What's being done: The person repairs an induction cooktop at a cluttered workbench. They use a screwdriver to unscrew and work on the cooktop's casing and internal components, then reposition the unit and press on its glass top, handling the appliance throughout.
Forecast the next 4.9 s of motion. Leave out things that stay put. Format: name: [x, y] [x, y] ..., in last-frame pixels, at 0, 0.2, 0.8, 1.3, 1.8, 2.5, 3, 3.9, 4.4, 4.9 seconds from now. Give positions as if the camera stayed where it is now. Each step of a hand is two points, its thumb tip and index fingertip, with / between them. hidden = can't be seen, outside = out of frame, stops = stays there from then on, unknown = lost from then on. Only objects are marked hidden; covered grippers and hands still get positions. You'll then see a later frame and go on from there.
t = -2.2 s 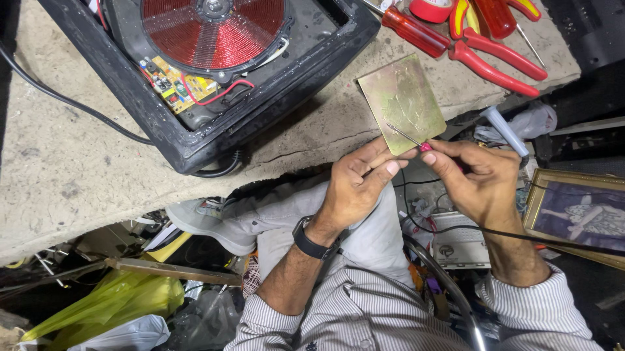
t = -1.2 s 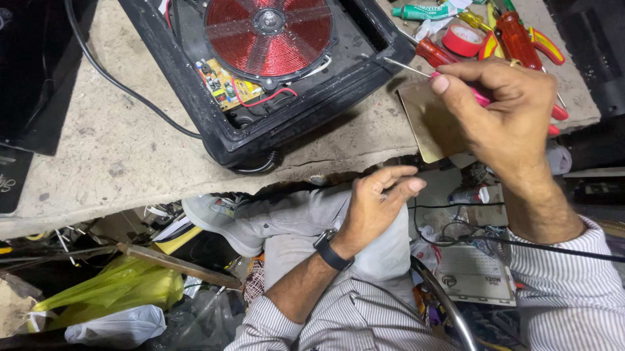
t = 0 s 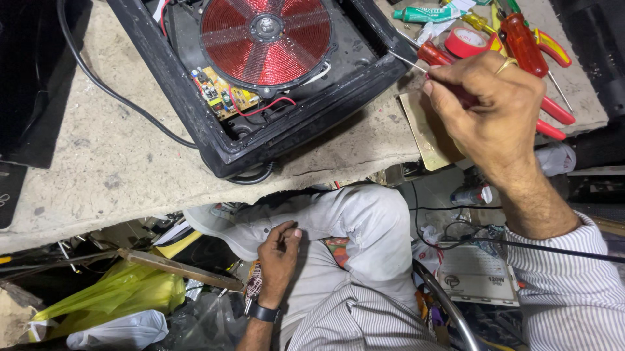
left hand: [299, 230]/[294, 220] [292, 232]/[285, 223] [287, 237]/[281, 227] [286, 238]/[280, 229] [286, 237]/[280, 229] [277, 238]/[266, 226] [256, 241]/[239, 229] stops
right hand: [434, 85]/[438, 75] [430, 87]/[436, 80] [426, 88]/[435, 75] [427, 94]/[436, 84] [432, 94]/[442, 81] [436, 89]/[443, 77] [436, 92]/[448, 79] [435, 88]/[445, 77] [434, 76]/[445, 68] [435, 72]/[444, 60]

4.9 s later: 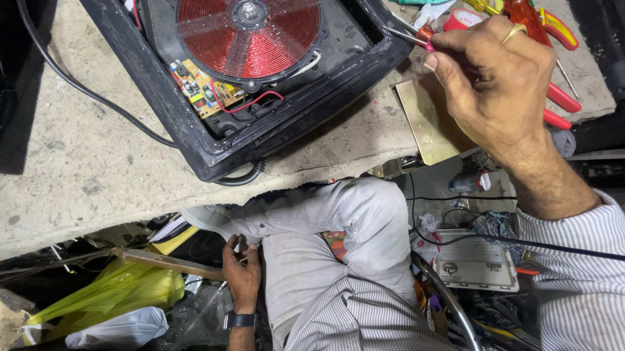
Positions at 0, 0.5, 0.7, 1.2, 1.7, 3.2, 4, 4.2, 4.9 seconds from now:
small pink-handled screwdriver: [430, 47] [433, 60] [433, 69] [417, 78] [417, 83] [343, 125] [333, 135] [328, 135] [308, 147]
left hand: [255, 240]/[234, 229] [253, 242]/[232, 232] [255, 243]/[232, 232] [252, 245]/[229, 234] [245, 245]/[221, 235] [196, 261]/[169, 256] [205, 257]/[177, 251] stops
right hand: [434, 58]/[443, 45] [436, 71]/[448, 62] [435, 79]/[446, 71] [420, 89]/[430, 80] [410, 94]/[422, 87] [346, 135]/[353, 124] [334, 143]/[340, 132] [329, 143]/[336, 135] [312, 156]/[313, 145]

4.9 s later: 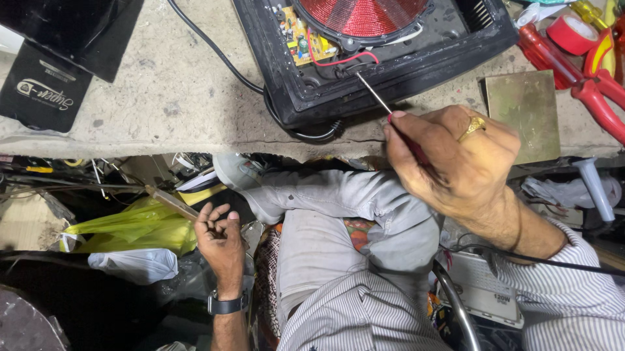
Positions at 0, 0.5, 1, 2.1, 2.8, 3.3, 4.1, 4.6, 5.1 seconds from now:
square brass-coloured metal plate: [524, 112] [524, 112] [524, 112] [524, 112] [524, 112] [522, 116] [584, 35] [558, 39] [558, 39]
small pink-handled screwdriver: [391, 117] [363, 120] [394, 122] [428, 101] outside outside outside outside hidden
left hand: [234, 212]/[210, 201] [241, 213]/[216, 201] [243, 213]/[218, 202] [235, 214]/[209, 202] [270, 200]/[246, 186] [475, 164]/[486, 161] [556, 40]/[559, 42] [470, 191]/[466, 120] [348, 184]/[348, 144]
right hand: [389, 127]/[399, 115] [364, 132]/[369, 118] [391, 129]/[400, 118] [443, 94]/[435, 106] outside outside outside outside outside/[622, 35]

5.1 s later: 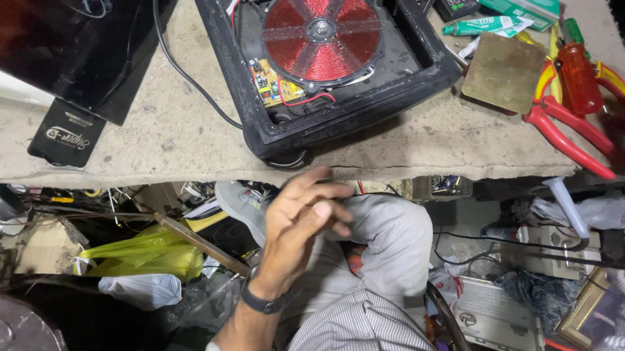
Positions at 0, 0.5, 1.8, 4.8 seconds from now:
induction cooktop body with copper coil: [322, 47] [316, 23] [349, 82] [310, 115]
black glass top with CLIX logo: [83, 47] [83, 47] [83, 47] outside
left hand: [325, 205]/[327, 169] [371, 197]/[364, 120] [142, 37]/[209, 10] outside
right hand: [585, 72]/[579, 63] outside [507, 122]/[482, 112] outside

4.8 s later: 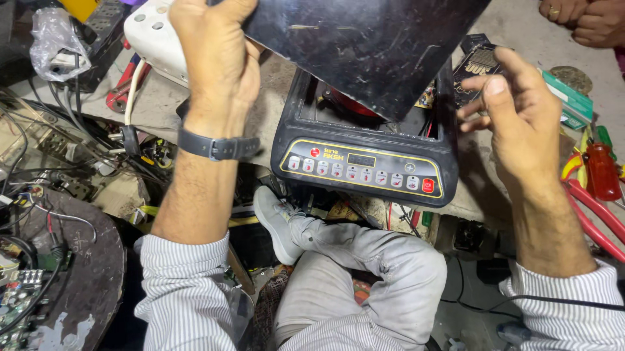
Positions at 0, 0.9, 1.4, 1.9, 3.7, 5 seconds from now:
black glass top with CLIX logo: [371, 34] [421, 43] [416, 70] [390, 77] [378, 82] [380, 83]
left hand: outside [332, 45]/[330, 28] [313, 56]/[307, 69] [289, 110]/[297, 90] [292, 122]/[295, 106] [311, 75]/[305, 61]
right hand: [496, 78]/[503, 47] [510, 61]/[532, 19] [490, 44]/[501, 22] [464, 49]/[471, 39] unknown

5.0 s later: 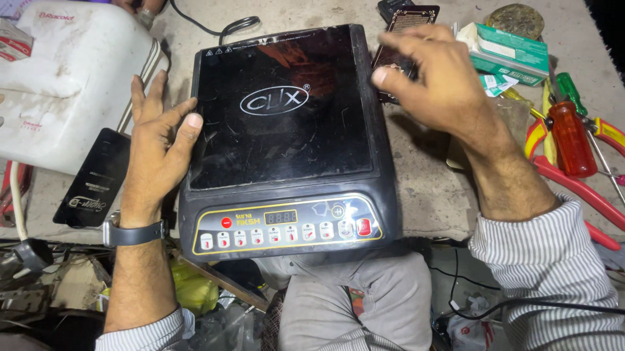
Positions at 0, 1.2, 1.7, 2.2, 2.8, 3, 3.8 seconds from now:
left hand: [202, 120]/[195, 100] [220, 134]/[204, 102] [218, 126]/[207, 99] [191, 106]/[194, 94] [224, 125]/[222, 115] [216, 134]/[219, 120] [265, 84]/[251, 57]
right hand: [377, 80]/[385, 36] [371, 128]/[369, 61] [383, 118]/[376, 61] [386, 112]/[376, 52] [368, 125]/[359, 66] [372, 129]/[359, 64] [295, 78]/[303, 32]

